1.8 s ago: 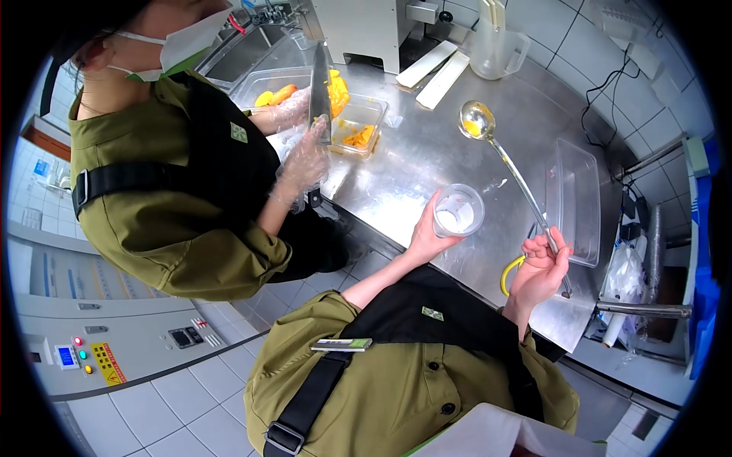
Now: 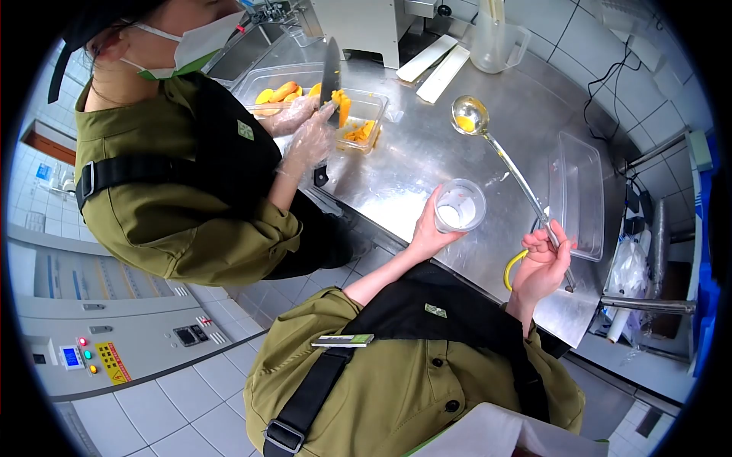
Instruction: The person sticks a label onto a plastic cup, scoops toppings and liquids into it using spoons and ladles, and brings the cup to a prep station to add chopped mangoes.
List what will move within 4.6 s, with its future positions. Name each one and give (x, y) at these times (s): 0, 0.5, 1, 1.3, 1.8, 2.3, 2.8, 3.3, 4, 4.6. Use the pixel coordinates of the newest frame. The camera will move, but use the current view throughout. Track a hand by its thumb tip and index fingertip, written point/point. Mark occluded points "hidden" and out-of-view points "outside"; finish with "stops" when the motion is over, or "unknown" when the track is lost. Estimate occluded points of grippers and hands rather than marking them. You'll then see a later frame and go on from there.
long steel ladle: hidden (512, 168) (512, 167) (511, 167) (511, 167) (507, 165) (504, 163) (495, 158) stops

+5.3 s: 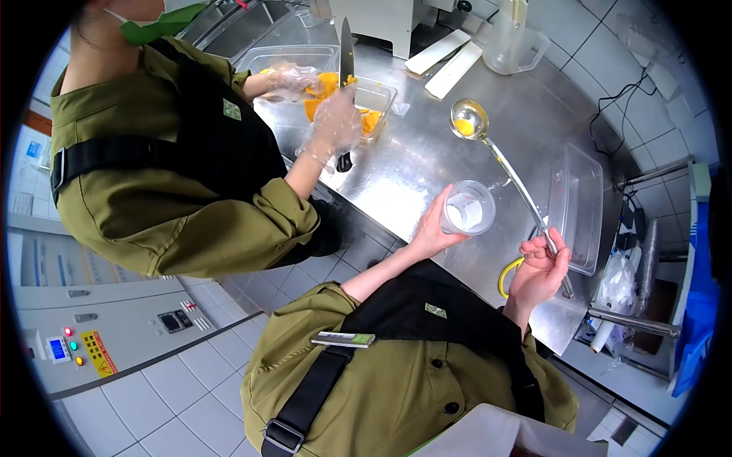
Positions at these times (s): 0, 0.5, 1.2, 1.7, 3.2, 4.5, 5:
long steel ladle: (509, 171) (511, 172) (513, 152) (510, 145) (534, 159) (532, 175) (530, 173)
clear square container of chopped mango: (371, 111) (371, 111) (347, 106) (351, 101) (356, 104) (369, 112) (360, 105)
left hand: (466, 236)/(449, 186) (468, 234)/(450, 183) (361, 142)/(355, 147) (359, 135)/(356, 137) (333, 124)/(329, 128) (334, 128)/(335, 128) (341, 132)/(337, 135)
right hand: (568, 254)/(553, 228) (569, 256)/(555, 229) (576, 228)/(559, 204) (582, 218)/(562, 191) (595, 247)/(582, 221) (587, 257)/(574, 231) (587, 259)/(574, 233)

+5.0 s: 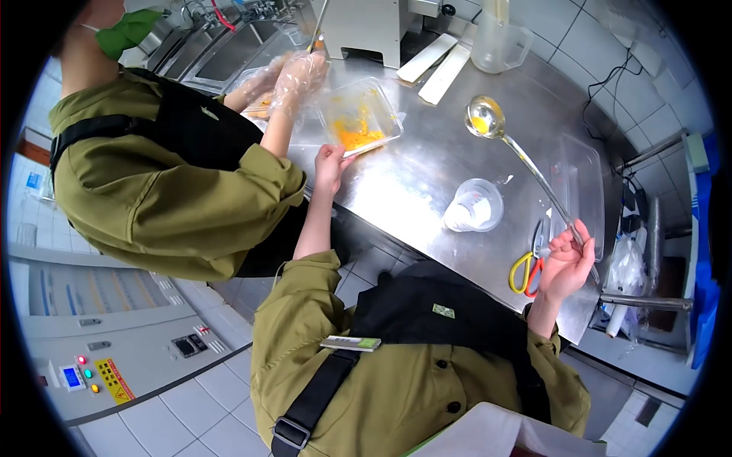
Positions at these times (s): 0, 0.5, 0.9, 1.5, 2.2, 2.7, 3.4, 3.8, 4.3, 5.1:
long steel ladle: (531, 168) (529, 166) (528, 164) (528, 167) (535, 169) (538, 173) (543, 176) (547, 177) (542, 176) (537, 173)
clear square container of chopped mango: (359, 118) (359, 118) (380, 124) stops
left hand: (343, 145)/(339, 149) (328, 147)/(334, 150) (328, 190)/(328, 189) (335, 199)/(333, 196) (340, 198)/(335, 194) (360, 206)/(356, 199) (391, 206)/(392, 200) (402, 209)/(398, 201) (394, 209)/(390, 200) (391, 209)/(386, 200)

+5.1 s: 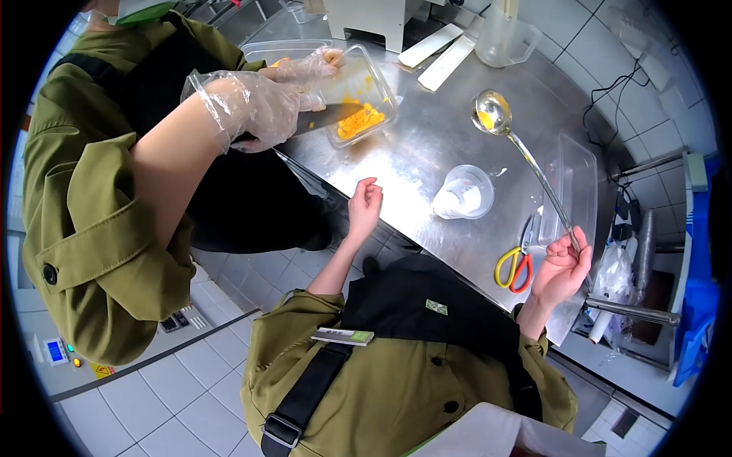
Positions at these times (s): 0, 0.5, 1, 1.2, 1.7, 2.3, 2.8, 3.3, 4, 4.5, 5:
long steel ladle: (532, 165) (529, 164) (527, 165) (526, 164) (528, 174) (529, 172) (525, 170) (523, 162) (520, 152) (506, 152) (512, 216)
clear square container of chopped mango: (356, 97) (356, 97) (356, 97) (356, 97) (356, 97) (356, 97) (356, 97) (356, 97) (403, 113) (598, 173) (631, 301)
left hand: (380, 190)/(375, 181) (372, 188)/(368, 179) (365, 192)/(361, 183) (358, 190)/(356, 182) (329, 177)/(329, 173) (313, 168)/(313, 164) (310, 162)/(310, 158) (301, 158)/(303, 155) (360, 132)/(361, 134) (423, 119)/(421, 126) (445, 162)/(440, 169)

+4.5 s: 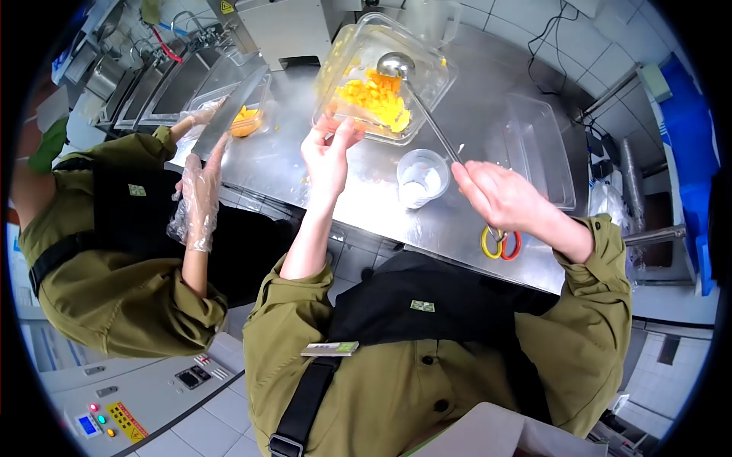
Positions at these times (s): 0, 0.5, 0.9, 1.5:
long steel ladle: (432, 123) (462, 182) (445, 186) (469, 194)
clear square container of chopped mango: (385, 80) (467, 145) (465, 156) (484, 175)
left hand: (349, 121)/(351, 127) (383, 152)/(381, 160) (386, 161)/(387, 160) (401, 166)/(398, 149)
right hand: (471, 183)/(462, 165) (504, 239)/(493, 222) (476, 253)/(469, 233) (491, 258)/(489, 238)

